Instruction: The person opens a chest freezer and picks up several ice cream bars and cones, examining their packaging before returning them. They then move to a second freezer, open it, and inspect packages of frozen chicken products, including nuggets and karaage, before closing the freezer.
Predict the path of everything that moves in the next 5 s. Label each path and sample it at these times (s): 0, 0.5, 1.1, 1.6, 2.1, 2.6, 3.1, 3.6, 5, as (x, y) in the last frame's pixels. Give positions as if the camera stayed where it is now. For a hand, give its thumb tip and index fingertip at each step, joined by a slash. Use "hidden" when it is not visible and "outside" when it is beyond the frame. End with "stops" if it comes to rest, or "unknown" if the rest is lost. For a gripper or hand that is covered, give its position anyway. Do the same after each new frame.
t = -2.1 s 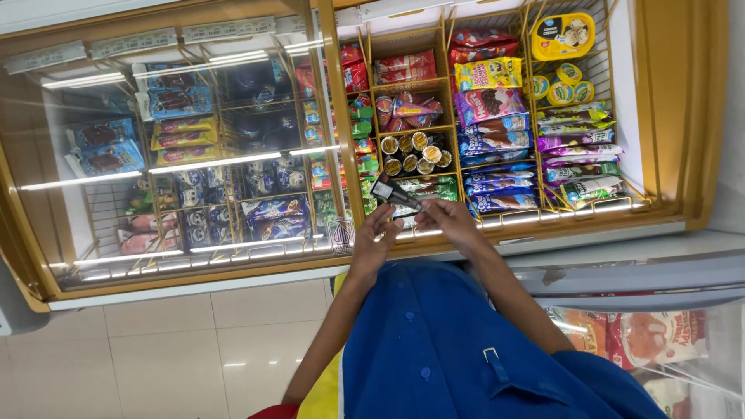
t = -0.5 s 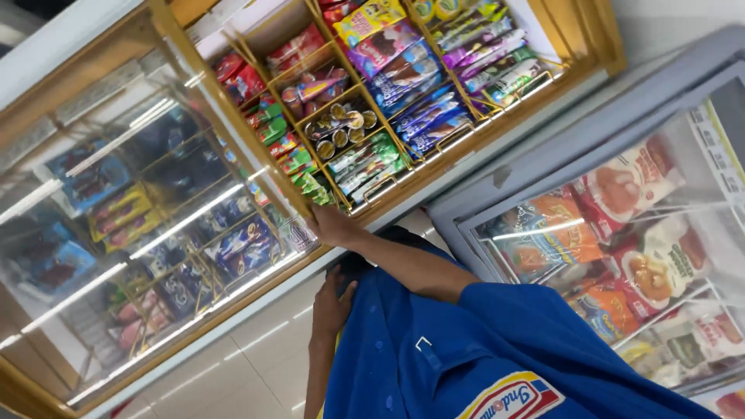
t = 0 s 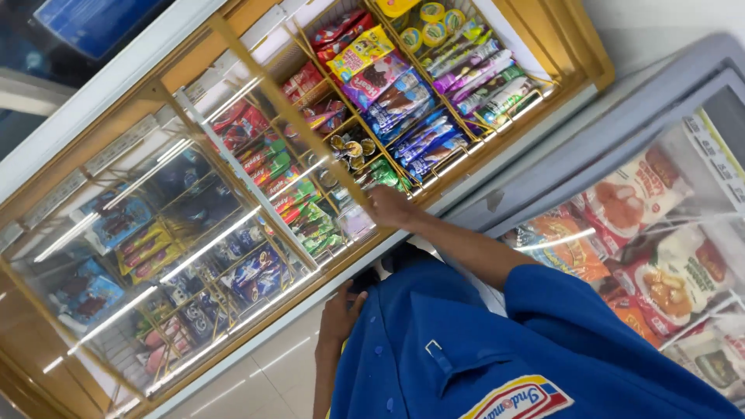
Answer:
gold-framed sliding glass freezer lid: (192, 212) (343, 113) (373, 75) (373, 75) (373, 75) hidden hidden hidden hidden
left hand: (365, 293)/(353, 282) (354, 294)/(343, 293) (345, 289)/(340, 286) (342, 283)/(308, 284) (332, 349)/(320, 342) outside outside outside outside
right hand: (367, 210)/(365, 202) (523, 78)/(561, 59) (577, 43)/(630, 26) (387, 169)/(385, 165) (317, 273)/(313, 263) outside outside outside outside

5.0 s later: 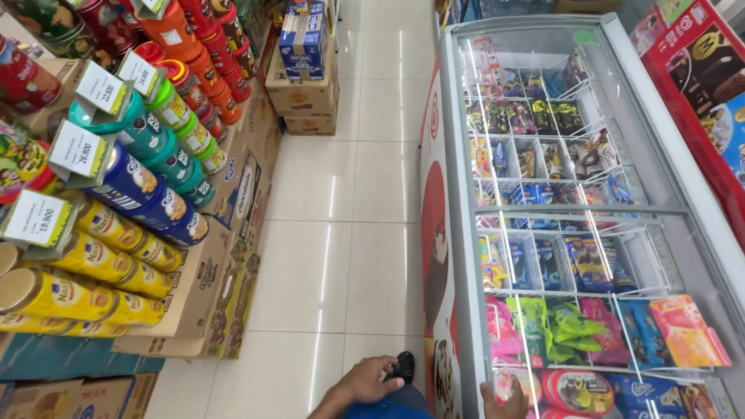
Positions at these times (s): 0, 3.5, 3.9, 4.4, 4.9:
left hand: (402, 379)/(397, 358) (476, 36)/(474, 16) (477, 35)/(473, 14) (467, 90)/(476, 77) (421, 220)/(429, 234)

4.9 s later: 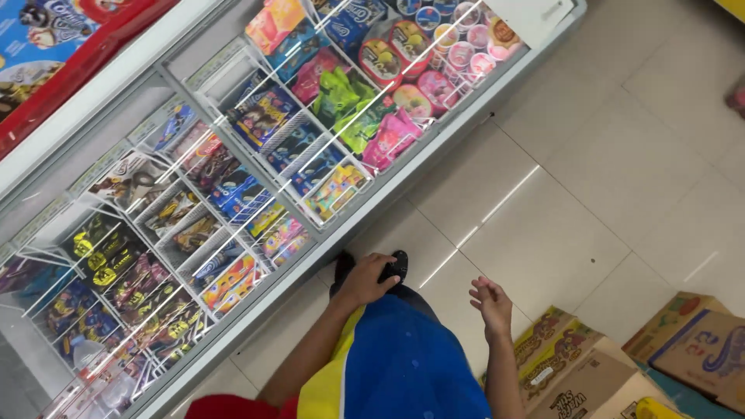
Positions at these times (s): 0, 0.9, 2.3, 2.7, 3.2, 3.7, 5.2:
left hand: (399, 278)/(396, 260) (600, 126)/(575, 140) outside outside outside outside outside
right hand: (479, 284)/(479, 280) (697, 173)/(699, 187) outside outside outside outside outside

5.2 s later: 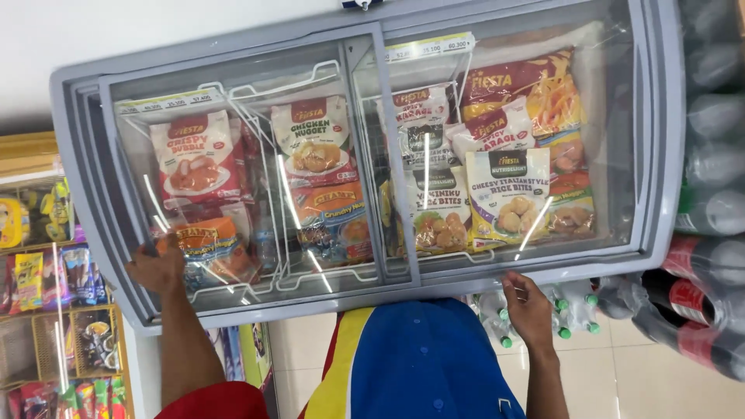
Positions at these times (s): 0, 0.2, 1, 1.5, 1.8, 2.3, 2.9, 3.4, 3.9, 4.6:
grey-framed sliding glass freezer lid: (258, 175) (328, 160) (490, 135) (490, 146) stops
orange Champ Crunchy Nugget bag: (209, 250) (209, 250) (209, 250) (209, 247) (191, 273) (222, 289) (246, 277) (272, 234) (317, 219) (304, 217)
left hand: (170, 232)/(142, 244) (230, 231)/(204, 235) (374, 228)/(357, 204) (199, 231)/(180, 212) (173, 279)/(172, 279) (130, 282)/(126, 262) (235, 289)/(251, 280) (280, 251)/(279, 242) (339, 253)/(325, 209) (349, 257)/(349, 215)
right hand: (506, 280)/(506, 273) (500, 266)/(500, 258) (474, 277)/(475, 272) (319, 274)/(318, 266) (239, 294)/(246, 265) (230, 294)/(241, 275) (282, 255)/(283, 266) (299, 239)/(329, 219) (417, 248)/(428, 232) (421, 245)/(430, 231)

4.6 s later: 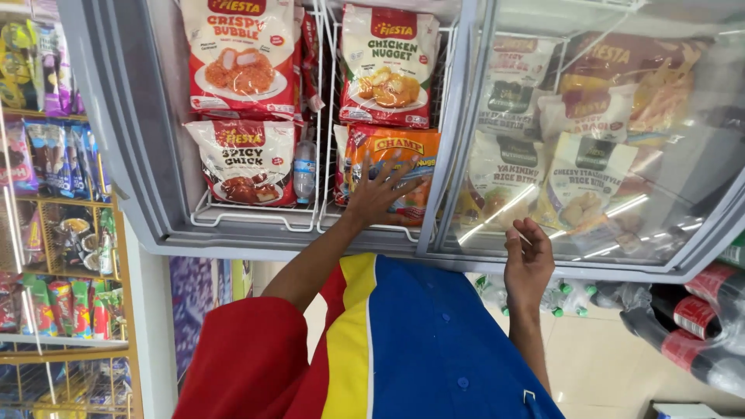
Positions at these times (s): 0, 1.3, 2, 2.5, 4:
orange Champ Crunchy Nugget bag: (391, 172) (165, 213) stops
Fiesta Spicy Chick bag: (243, 162) (221, 250) (273, 223) (192, 173) (132, 183)
left hand: (404, 216)/(422, 174) (220, 246)/(203, 243) (274, 228)/(276, 203) (176, 188)/(170, 174) (240, 91)/(221, 92)
right hand: (512, 233)/(527, 220) (287, 265)/(299, 218) (364, 206)/(362, 201) (280, 161)/(287, 159) (362, 213)/(365, 203)

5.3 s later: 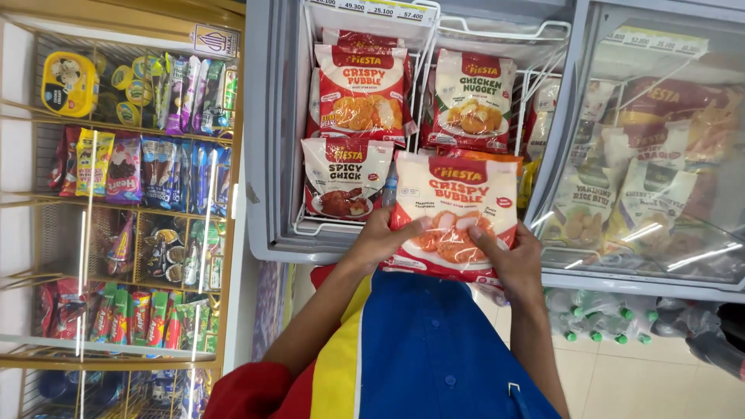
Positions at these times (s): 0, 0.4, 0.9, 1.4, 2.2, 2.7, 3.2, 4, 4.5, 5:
Fiesta Crispy Bubble bag: (452, 218) (466, 212) (446, 191) (445, 204) (372, 115) (356, 82) (356, 80) (356, 88) stops
left hand: (434, 222)/(424, 227) (423, 235)/(411, 196) (411, 190)/(404, 170) (386, 207)/(385, 202) (338, 64)/(324, 55) (353, 110)/(322, 93) (337, 102)/(317, 79) (383, 122)/(349, 75) (477, 189)/(469, 151) (511, 223)/(488, 177)
right hand: (461, 231)/(479, 230) (460, 240)/(479, 224) (488, 202)/(490, 193) (497, 232)/(493, 226) (429, 85)/(422, 105) (379, 117)/(411, 118) (370, 127)/(384, 126) (464, 220)/(471, 204) (533, 281)/(540, 271) (616, 302)/(621, 296)

